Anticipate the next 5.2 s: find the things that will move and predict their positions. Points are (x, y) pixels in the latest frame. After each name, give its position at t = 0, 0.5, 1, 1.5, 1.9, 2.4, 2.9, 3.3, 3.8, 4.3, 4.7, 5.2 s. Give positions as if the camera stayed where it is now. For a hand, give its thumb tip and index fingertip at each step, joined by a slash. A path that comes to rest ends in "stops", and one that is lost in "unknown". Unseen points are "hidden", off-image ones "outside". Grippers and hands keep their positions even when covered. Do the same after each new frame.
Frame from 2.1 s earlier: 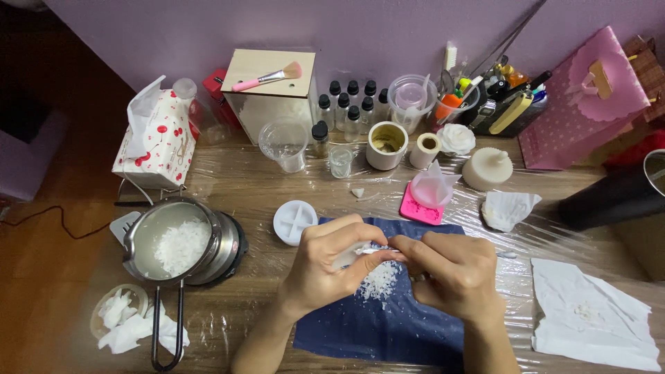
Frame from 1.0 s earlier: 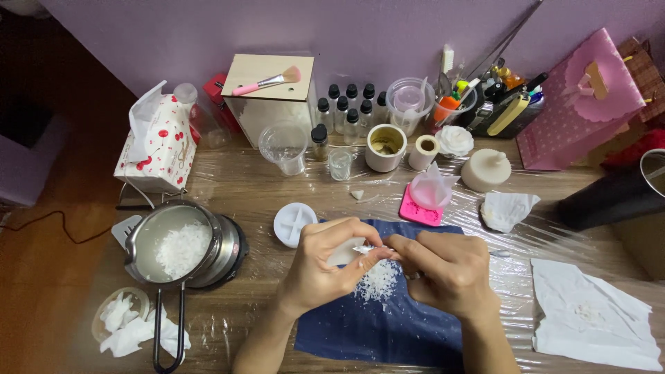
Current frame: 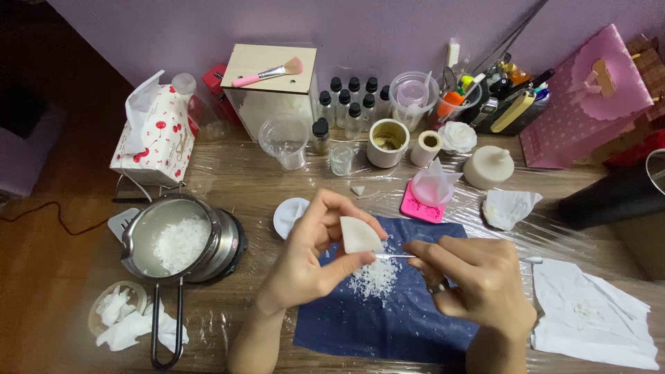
white wax wedge: (359, 236) (364, 240) (360, 239) (362, 246) (360, 246) (356, 250) (360, 234) (357, 245) (352, 261) (349, 255) (349, 244) (357, 227)
long metal carving tool: (455, 258) (457, 262) (447, 266) (443, 263) (442, 258) (447, 249) (437, 258) (438, 256) (439, 255) (430, 249) (431, 244) (456, 260)
left hand: (377, 258)/(359, 223) (395, 298)/(393, 219) (401, 283)/(379, 217) (402, 279)/(381, 230) (400, 265)/(381, 234) (399, 249)/(379, 244) (401, 264)/(378, 223) (401, 261)/(379, 239) (402, 258)/(390, 255) (391, 239)/(384, 243) (393, 235)/(384, 232) (396, 248)/(378, 221)
right hand: (419, 257)/(409, 253) (415, 260)/(410, 255) (407, 264)/(398, 261) (425, 259)/(399, 259) (425, 250)/(399, 251) (417, 242)/(407, 232) (409, 253)/(391, 252) (418, 248)/(393, 248) (420, 248)/(394, 244) (416, 240)/(391, 232) (409, 234)/(394, 222) (403, 259)/(402, 256)

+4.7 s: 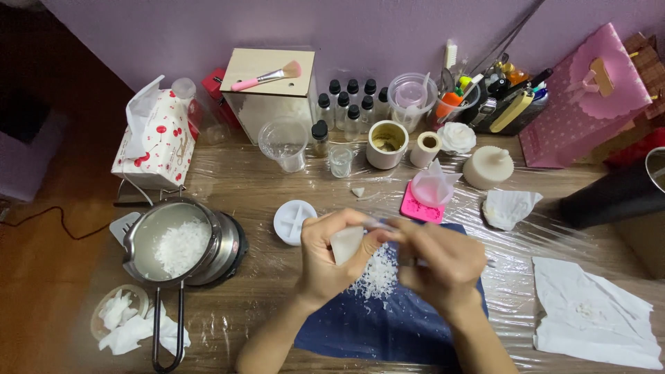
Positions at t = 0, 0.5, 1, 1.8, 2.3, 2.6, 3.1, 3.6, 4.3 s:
white wax wedge: (346, 244) (354, 228) (362, 226) (368, 248) (366, 247) (357, 245) (348, 219) (357, 219) (365, 236)
long metal carving tool: (428, 243) (454, 259) (465, 260) (431, 270) (419, 261) (416, 253) (415, 245) (423, 251) (422, 264)
left hand: (390, 235)/(381, 232) (393, 248)/(374, 221) (398, 252)/(374, 213) (388, 282)/(377, 226) (384, 268)/(377, 229) (375, 250)/(369, 233) (347, 235)/(362, 197) (361, 250)/(364, 205) (395, 286)/(374, 222)
right hand: (406, 233)/(391, 222) (401, 259)/(400, 256) (424, 254)/(413, 245) (414, 271)/(385, 266) (413, 262)/(382, 257) (397, 253)/(369, 250) (387, 236)/(373, 235) (392, 248)/(381, 248) (400, 272)/(386, 269)

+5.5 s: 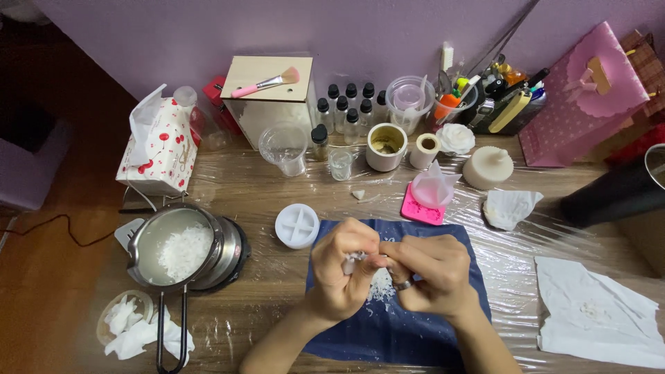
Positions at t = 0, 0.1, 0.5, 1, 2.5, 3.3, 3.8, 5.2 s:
white wax wedge: (352, 263) (349, 263) (356, 237) (361, 246) (353, 261) (378, 262) hidden (358, 212)
long metal carving tool: (410, 259) (409, 257) (420, 260) (422, 260) (410, 258) (496, 265) (477, 246) (439, 233)
left hand: (381, 258)/(373, 251) (374, 256)/(371, 249) (386, 263)/(365, 220) (389, 274)/(372, 232) (387, 262)/(376, 253) (405, 271)/(386, 260) (391, 255)/(411, 236) (363, 218)/(377, 202)
right hand: (402, 254)/(378, 255) (390, 254)/(376, 252) (392, 258)/(375, 262) (407, 257)/(382, 260) (404, 255)/(384, 245) (462, 258)/(443, 247) (434, 248)/(428, 244) (406, 229)/(407, 227)

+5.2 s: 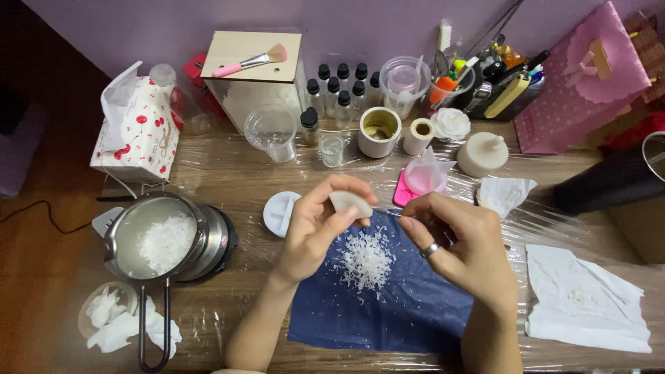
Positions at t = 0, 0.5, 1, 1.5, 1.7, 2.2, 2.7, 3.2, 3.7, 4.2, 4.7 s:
white wax wedge: (351, 204) (338, 188) (353, 197) (337, 189) (337, 179) (357, 197) (366, 209) (358, 198) (347, 214) (343, 229) (354, 240)
long metal carving tool: (436, 225) (431, 221) (441, 212) (434, 211) (432, 214) (435, 218) (438, 212) (447, 233) (455, 227) (545, 198) (486, 278)
left hand: (357, 210)/(371, 192) (346, 193)/(356, 176) (358, 197)/(340, 163) (307, 176)/(342, 174) (336, 195)/(336, 157) (382, 225)/(365, 168) (365, 222)/(377, 180) (344, 201)/(363, 177) (317, 204)/(371, 207) (319, 197)/(370, 237) (341, 202)/(374, 243)
right hand: (401, 221)/(402, 218) (403, 222)/(407, 226) (403, 210)/(412, 203) (406, 207)/(408, 207) (404, 208)/(406, 211) (403, 213)/(401, 213) (413, 201)/(408, 204) (414, 222)/(407, 218) (442, 216)/(425, 200) (476, 215)/(478, 186) (431, 266)/(435, 255)

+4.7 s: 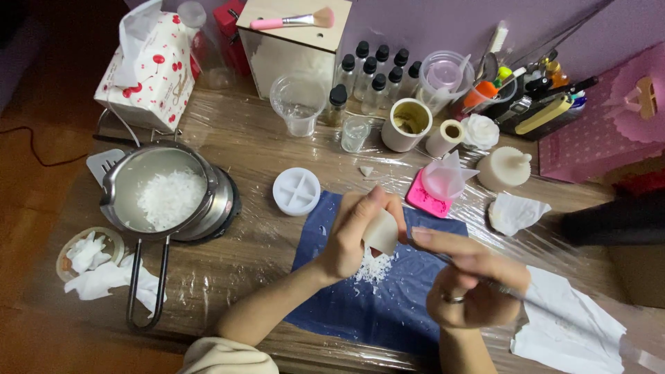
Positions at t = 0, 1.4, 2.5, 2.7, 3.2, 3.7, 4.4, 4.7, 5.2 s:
long metal carving tool: (525, 298) (454, 308) (463, 306) (478, 307) (449, 312) (447, 315) (458, 309) (459, 310) (465, 304)
left hand: (378, 190)/(400, 239) (372, 187)/(386, 240) (375, 184)/(388, 240) (380, 192)/(389, 250) (370, 186)/(381, 242) (376, 184)/(380, 246) (378, 184)/(385, 240) (378, 185)/(388, 243) (378, 184)/(392, 238)
right hand: (467, 275)/(468, 264) (416, 286)/(416, 271) (419, 280)/(410, 276) (436, 287)/(434, 271) (408, 284)/(401, 280) (409, 289)/(405, 280) (412, 274)/(405, 264) (415, 270)/(402, 277) (416, 267)/(405, 266)

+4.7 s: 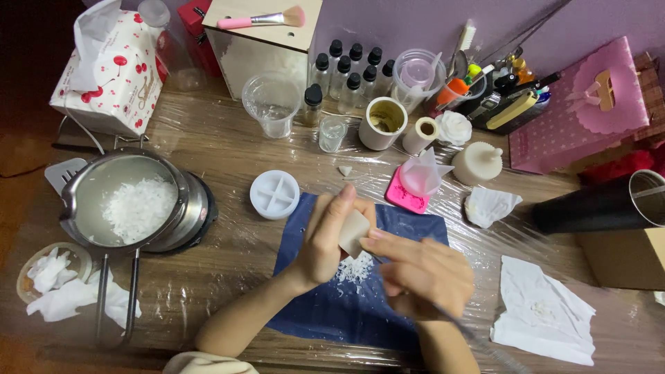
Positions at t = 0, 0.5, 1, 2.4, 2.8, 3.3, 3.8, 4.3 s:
white wax wedge: (353, 232) (355, 231) (350, 229) (338, 212) (357, 222) (353, 230) (352, 233) (360, 221)
long metal carving tool: (436, 309) (441, 303) (431, 310) (423, 240) (440, 255) (439, 262) (439, 261) (450, 253)
left hand: (352, 188)/(365, 245) (352, 187)/(369, 239) (348, 184)/(363, 242) (326, 180)/(352, 200) (354, 201)/(372, 215) (351, 211)/(364, 230) (356, 215)/(365, 234) (359, 203)/(372, 214)
right hand: (391, 273)/(380, 279) (392, 270)/(383, 268) (385, 263)/(375, 268) (378, 232)/(373, 231) (380, 228)/(387, 233) (372, 239)/(381, 249) (374, 240)/(388, 258) (385, 231)/(392, 239)

